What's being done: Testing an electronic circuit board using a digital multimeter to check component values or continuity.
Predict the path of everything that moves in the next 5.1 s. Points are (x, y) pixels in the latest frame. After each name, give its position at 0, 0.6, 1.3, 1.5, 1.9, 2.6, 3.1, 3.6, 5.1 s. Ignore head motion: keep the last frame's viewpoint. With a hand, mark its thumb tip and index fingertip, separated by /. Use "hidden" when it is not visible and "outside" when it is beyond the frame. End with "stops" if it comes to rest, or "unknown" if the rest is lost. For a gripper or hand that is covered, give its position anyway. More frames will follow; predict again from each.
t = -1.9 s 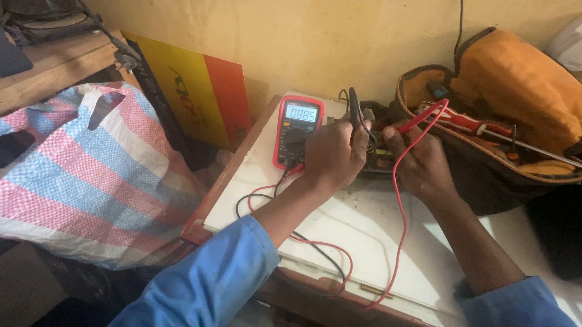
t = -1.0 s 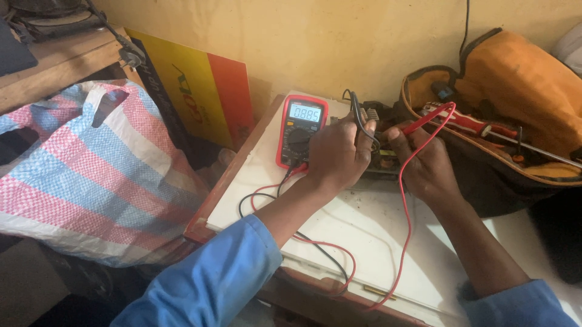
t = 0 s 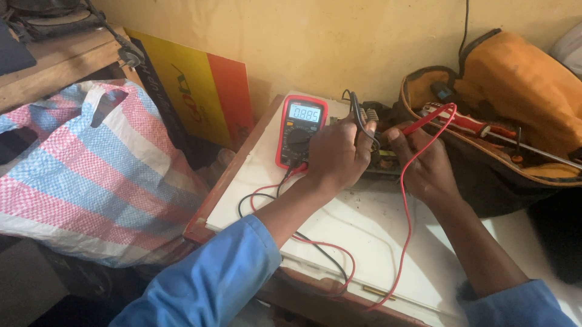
red multimeter probe: (422, 122) (421, 122) (419, 118) (418, 115) (431, 119) (422, 112) (402, 107) (393, 104) (392, 100)
black multimeter probe: (356, 115) (357, 116) (362, 112) (351, 107) (342, 108) (358, 145) (358, 146) (355, 146) (355, 157)
circuit board in metal chassis: (378, 152) (378, 152) (378, 152) (378, 152) (378, 152) (378, 152) (378, 152) (370, 165) (368, 130)
left hand: (371, 120)/(362, 135) (371, 119)/(361, 136) (375, 124)/(365, 145) (369, 117)/(365, 141) (363, 123)/(362, 138) (395, 141)/(388, 150) (391, 138)/(382, 148) (386, 138)/(377, 147) (379, 144)/(376, 140)
right hand: (396, 129)/(383, 141) (394, 127)/(379, 140) (397, 129)/(390, 154) (395, 128)/(392, 154) (405, 120)/(391, 145) (401, 126)/(401, 132) (397, 124)/(385, 113) (378, 140)/(372, 128) (376, 120)/(381, 99)

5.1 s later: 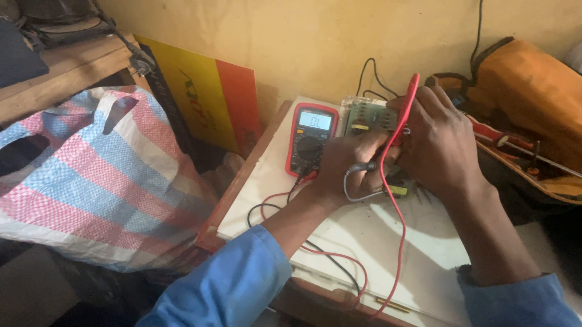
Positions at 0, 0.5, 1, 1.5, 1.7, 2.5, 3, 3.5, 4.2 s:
red multimeter probe: (406, 109) (402, 114) (406, 123) (425, 119) (424, 116) stops
circuit board in metal chassis: (384, 141) (382, 127) (388, 133) stops
left hand: (393, 154)/(389, 149) (392, 151)/(383, 149) (395, 156)/(393, 150) (400, 165)/(390, 154) (403, 168)/(392, 159) (394, 179)/(383, 171) (394, 176)/(385, 176) (393, 170)/(387, 163) (387, 180)/(381, 175)
right hand: (388, 128)/(394, 108) (400, 120)/(400, 109) (394, 133)/(396, 130) (420, 113)/(426, 118) (431, 108)/(408, 109) (431, 110)/(418, 113) (417, 116)/(417, 115) (417, 113)/(420, 112) (418, 110)/(416, 109)

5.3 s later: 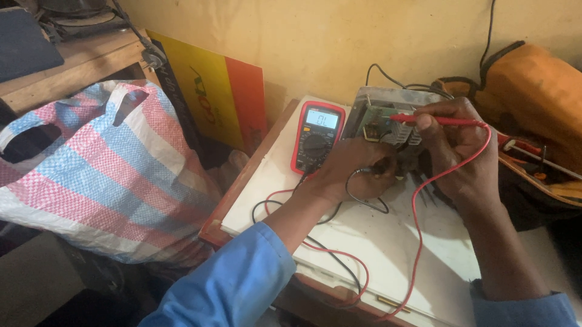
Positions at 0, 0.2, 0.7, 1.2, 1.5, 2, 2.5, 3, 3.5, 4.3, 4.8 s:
red multimeter probe: (431, 120) (428, 120) (428, 123) (424, 122) (422, 122) (425, 122) (486, 103) (473, 110) (484, 107) (452, 113) (430, 118)
black multimeter probe: (376, 169) (377, 168) (377, 169) (376, 168) (376, 166) (376, 167) (371, 157) stops
left hand: (388, 173)/(379, 176) (386, 176)/(378, 176) (388, 176)/(378, 177) (387, 176)/(380, 175) (388, 177)/(379, 174) (389, 171)/(382, 171) (384, 163)/(384, 165) stops
right hand: (421, 115)/(421, 118) (416, 117)/(416, 117) (414, 119)/(414, 121) (411, 120)/(410, 117) (412, 120)/(410, 118) (412, 118)/(412, 117) (485, 89)/(480, 104) (465, 111)/(452, 122) (480, 92)/(474, 113) (447, 103)/(440, 111) (418, 113)/(421, 116)

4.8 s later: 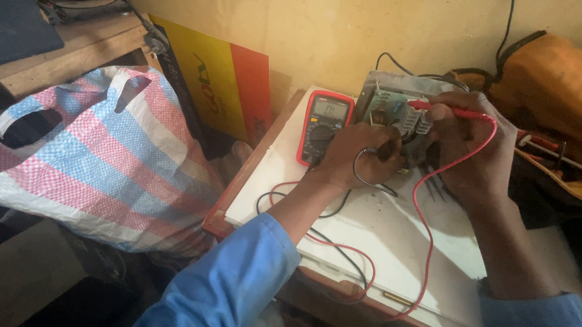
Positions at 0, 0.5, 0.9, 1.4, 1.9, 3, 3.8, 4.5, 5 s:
red multimeter probe: (444, 110) (445, 108) (440, 111) (423, 121) stops
left hand: (395, 159)/(390, 157) (396, 159)/(390, 156) (396, 158)/(389, 154) (397, 159)/(386, 158) (397, 160)/(384, 158) (407, 151)/(390, 157) (402, 154)/(393, 152) (404, 153)/(382, 159) (408, 151)/(382, 159)
right hand: (432, 104)/(434, 108) (443, 101)/(433, 106) (428, 105)/(419, 105) (406, 119)/(408, 109) stops

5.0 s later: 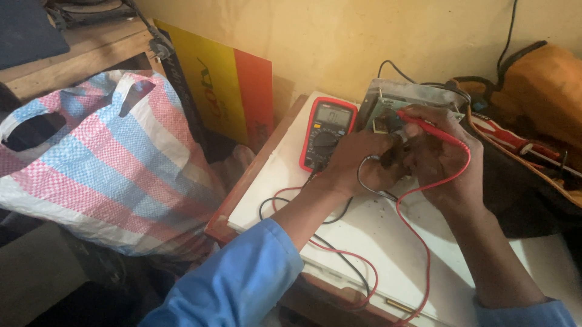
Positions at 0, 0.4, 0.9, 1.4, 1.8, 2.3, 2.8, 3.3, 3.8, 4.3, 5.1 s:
left hand: (411, 159)/(384, 166) (407, 159)/(389, 163) (402, 161)/(385, 164) (406, 159)/(389, 163) (411, 158)/(386, 164) (412, 156)/(389, 163) (406, 160)/(392, 159) (408, 158)/(390, 163) (412, 158)/(385, 165) (405, 159)/(381, 166) (397, 170)/(393, 164)

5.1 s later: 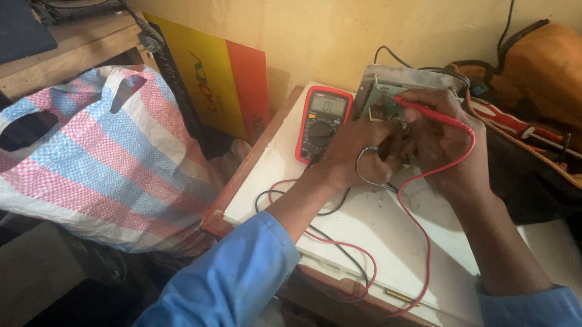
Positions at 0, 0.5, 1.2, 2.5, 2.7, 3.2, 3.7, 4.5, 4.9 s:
red multimeter probe: (430, 113) (430, 112) (429, 114) (428, 114) (427, 115) (426, 116) (427, 116) (471, 105) (472, 104)
black multimeter probe: (383, 148) (382, 142) (386, 147) (381, 139) (380, 139) stops
left hand: (394, 159)/(390, 153) (391, 157)/(387, 154) (394, 163)/(396, 158) (400, 154)/(386, 149) (394, 152)/(394, 144) (400, 151)/(397, 144) (377, 157)/(390, 145) (387, 153)/(390, 149) (395, 155)/(391, 145)
right hand: (409, 110)/(404, 101) (410, 112)/(404, 101) (410, 112)/(403, 100) (409, 111)/(404, 99) (408, 112)/(405, 99) (406, 114)/(404, 101) (406, 113)/(402, 100) (453, 94)/(443, 94) (453, 99)/(444, 95)

